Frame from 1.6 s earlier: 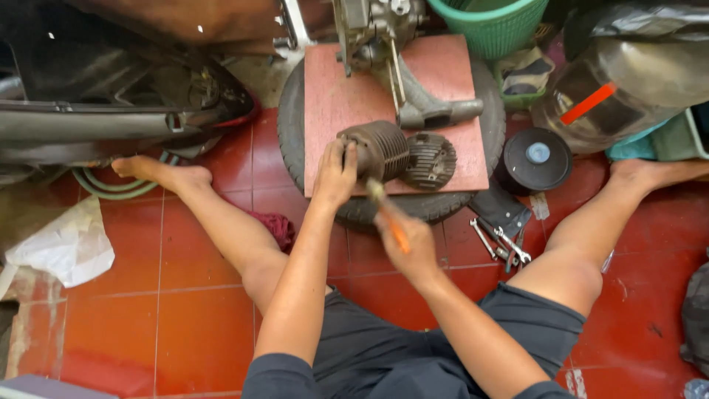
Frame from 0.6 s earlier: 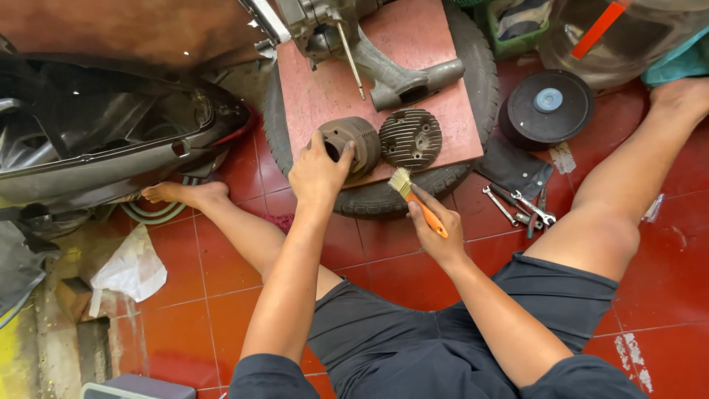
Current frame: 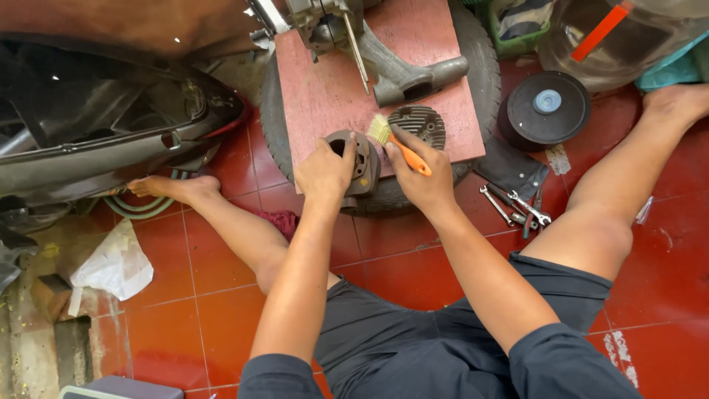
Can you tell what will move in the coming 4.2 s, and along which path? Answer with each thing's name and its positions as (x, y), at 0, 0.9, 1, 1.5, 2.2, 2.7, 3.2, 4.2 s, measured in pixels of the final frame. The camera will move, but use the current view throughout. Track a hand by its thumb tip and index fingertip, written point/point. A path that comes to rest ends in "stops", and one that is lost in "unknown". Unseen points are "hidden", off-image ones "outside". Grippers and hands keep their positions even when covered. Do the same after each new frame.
orange-handled paintbrush: (400, 146) (397, 201) (388, 221) (389, 217) (412, 168) (440, 172) (397, 210) (379, 226)
left hand: (352, 140)/(328, 156) (358, 177)/(331, 159) (356, 178)/(330, 159) (360, 175)/(333, 158) (369, 172)/(337, 140) (367, 164)/(342, 145) (363, 149)/(332, 148) (360, 155)/(329, 146)
right hand: (389, 150)/(392, 130) (383, 202)/(380, 196) (376, 212)/(374, 207) (381, 210)/(377, 200) (395, 170)/(390, 167) (439, 166)/(440, 153) (394, 206)/(390, 193) (376, 220)/(372, 205)

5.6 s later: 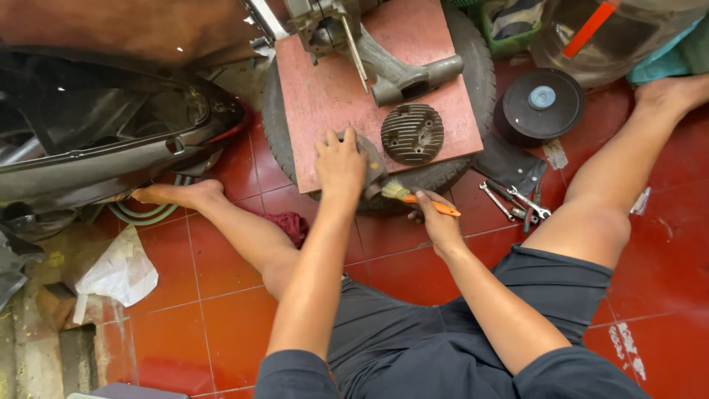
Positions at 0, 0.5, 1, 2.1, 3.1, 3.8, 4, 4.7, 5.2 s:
finned metal engine cylinder: (366, 168) (369, 165) (367, 171) (349, 166) (352, 172) (362, 168) (363, 164) (334, 158) (333, 160)
orange-handled paintbrush: (421, 201) (426, 191) (411, 200) (430, 199) (392, 198) (390, 195) (399, 188) (419, 212) (383, 180)
left hand: (363, 153)/(352, 142) (374, 145)/(350, 146) (373, 150)/(347, 149) (339, 150)/(327, 138) (352, 160)/(340, 146) (363, 161)/(347, 147) (364, 159)/(348, 146) (318, 133)/(313, 119) (316, 137)/(309, 121)
right hand: (420, 194)/(414, 188) (416, 194)/(416, 179) (399, 205)/(400, 188) (426, 195)/(423, 185) (402, 208)/(401, 198) (393, 201)/(395, 196) (403, 203)/(409, 199) (412, 216)/(416, 205) (377, 188)/(382, 183)

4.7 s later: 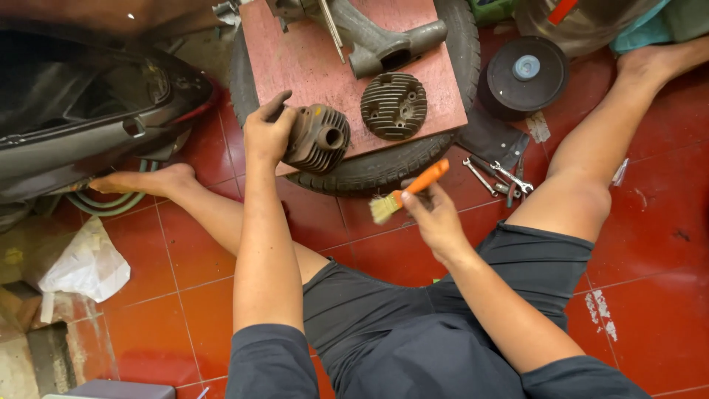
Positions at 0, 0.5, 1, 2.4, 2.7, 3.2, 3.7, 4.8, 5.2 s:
finned metal engine cylinder: (317, 137) (315, 139) (332, 142) (327, 142) (327, 142) (329, 140) (328, 143) (342, 142) (341, 139)
orange-handled paintbrush: (410, 191) (371, 159) (388, 170) (384, 169) (386, 168) (390, 159) (387, 167) (404, 165) (406, 164)
left hand: (297, 111)/(290, 95) (295, 115)/(286, 98) (329, 117)/(319, 96) (315, 108)/(309, 94) (315, 108)/(310, 94) (316, 107)/(310, 95) (318, 109)/(312, 98) (337, 120)/(320, 111) (343, 126)/(323, 114)
right hand: (403, 196)/(406, 184) (366, 167)/(370, 162) (382, 168)/(391, 171) (366, 170)/(364, 144) (368, 167)/(362, 144) (362, 158)/(357, 137) (359, 163)/(359, 138) (375, 147)/(382, 147) (394, 160)/(392, 148)

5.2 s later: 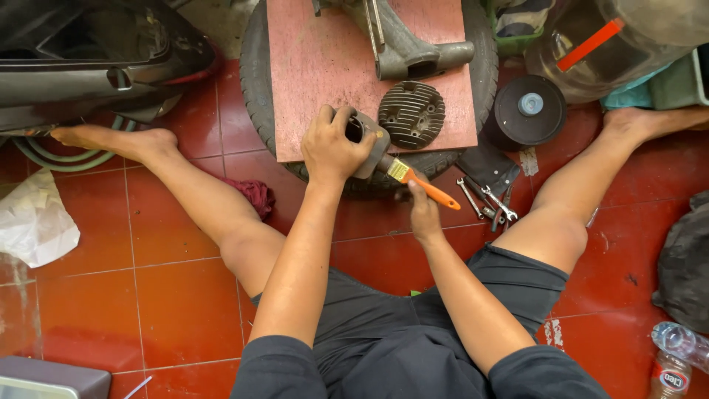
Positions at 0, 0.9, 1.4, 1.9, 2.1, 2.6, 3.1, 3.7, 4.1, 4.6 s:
right hand: (411, 175)/(408, 163) (416, 195)/(417, 179) (421, 184)/(420, 197) (411, 191)/(412, 177) (417, 187)/(413, 188) (415, 188)/(419, 184) (410, 189)/(415, 184) (412, 185)/(411, 186) (408, 192)/(414, 181) (408, 190)/(415, 180)

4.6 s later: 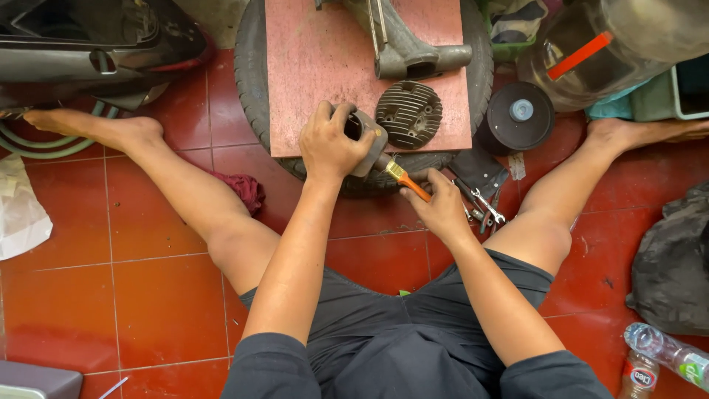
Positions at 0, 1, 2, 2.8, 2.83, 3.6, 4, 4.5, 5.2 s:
orange-handled paintbrush: (409, 183) (414, 176) (404, 182) (409, 204) (412, 201) (409, 195) (415, 195) (413, 193) (424, 201)
right hand: (404, 188)/(411, 179) (409, 178)/(412, 175) (400, 181)/(395, 177) (412, 203)/(408, 197) (412, 201)/(411, 195) (412, 197)/(409, 194) (416, 200)/(415, 196) (406, 205)/(409, 202) (428, 217)/(425, 205)

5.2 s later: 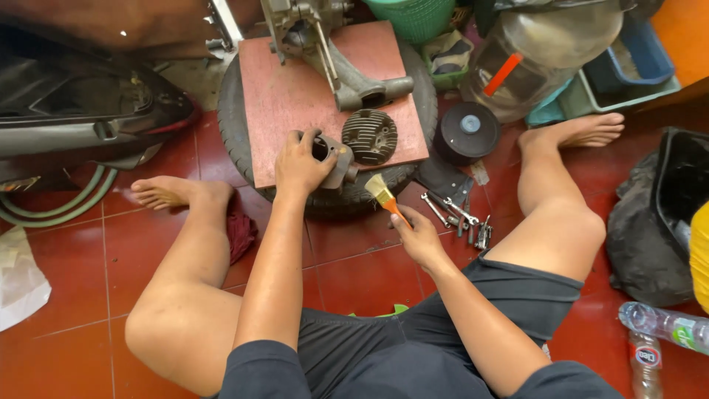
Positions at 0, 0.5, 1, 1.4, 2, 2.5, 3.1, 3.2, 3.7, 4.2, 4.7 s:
finned metal engine cylinder: (331, 161) (328, 160) (329, 167) (330, 167) (329, 168) (327, 163) (326, 160) (326, 160) (321, 161) stops
orange-handled paintbrush: (390, 204) (490, 201) (507, 180) (412, 141) (355, 137) (355, 160) (340, 120) (343, 113) (345, 131) (350, 132) (352, 128)
left hand: (337, 155)/(318, 133) (334, 155)/(317, 133) (332, 159)/(317, 136) (332, 162)/(315, 141) (324, 175)/(313, 140) (325, 174)/(316, 135) (319, 171)/(312, 132) (318, 172)/(312, 133) (313, 175)/(308, 132) (297, 190)/(292, 143) (308, 186)/(289, 148)
right hand: (396, 216)/(392, 208) (497, 215)/(474, 202) (517, 203)/(513, 175) (429, 158)/(420, 138) (367, 139)/(363, 136) (366, 157)/(369, 158) (357, 151)/(338, 118) (349, 135)/(341, 115) (340, 136)/(344, 131) (342, 127)/(345, 131) (348, 123)/(353, 125)

